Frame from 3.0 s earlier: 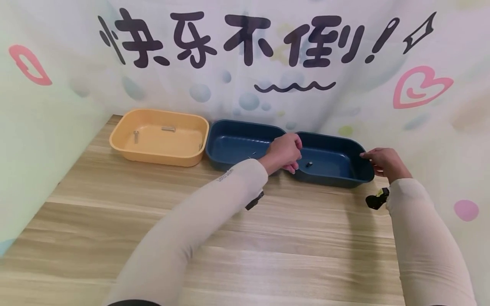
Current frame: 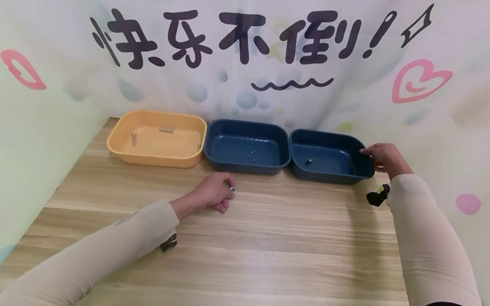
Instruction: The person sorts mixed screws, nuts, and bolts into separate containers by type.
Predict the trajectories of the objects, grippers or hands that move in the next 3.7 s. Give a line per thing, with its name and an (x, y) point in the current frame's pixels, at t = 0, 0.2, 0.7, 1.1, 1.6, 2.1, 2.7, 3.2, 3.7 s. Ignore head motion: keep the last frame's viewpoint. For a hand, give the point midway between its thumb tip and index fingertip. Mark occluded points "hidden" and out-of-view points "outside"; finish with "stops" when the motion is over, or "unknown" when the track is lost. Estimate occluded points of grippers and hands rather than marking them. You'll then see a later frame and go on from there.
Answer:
silver hex nut: (233, 190) (239, 189) (274, 180) (299, 165) (309, 151) hidden hidden hidden (300, 160)
left hand: (234, 193) (241, 191) (276, 182) (299, 168) (309, 154) (310, 147) (307, 145) (311, 142) unknown

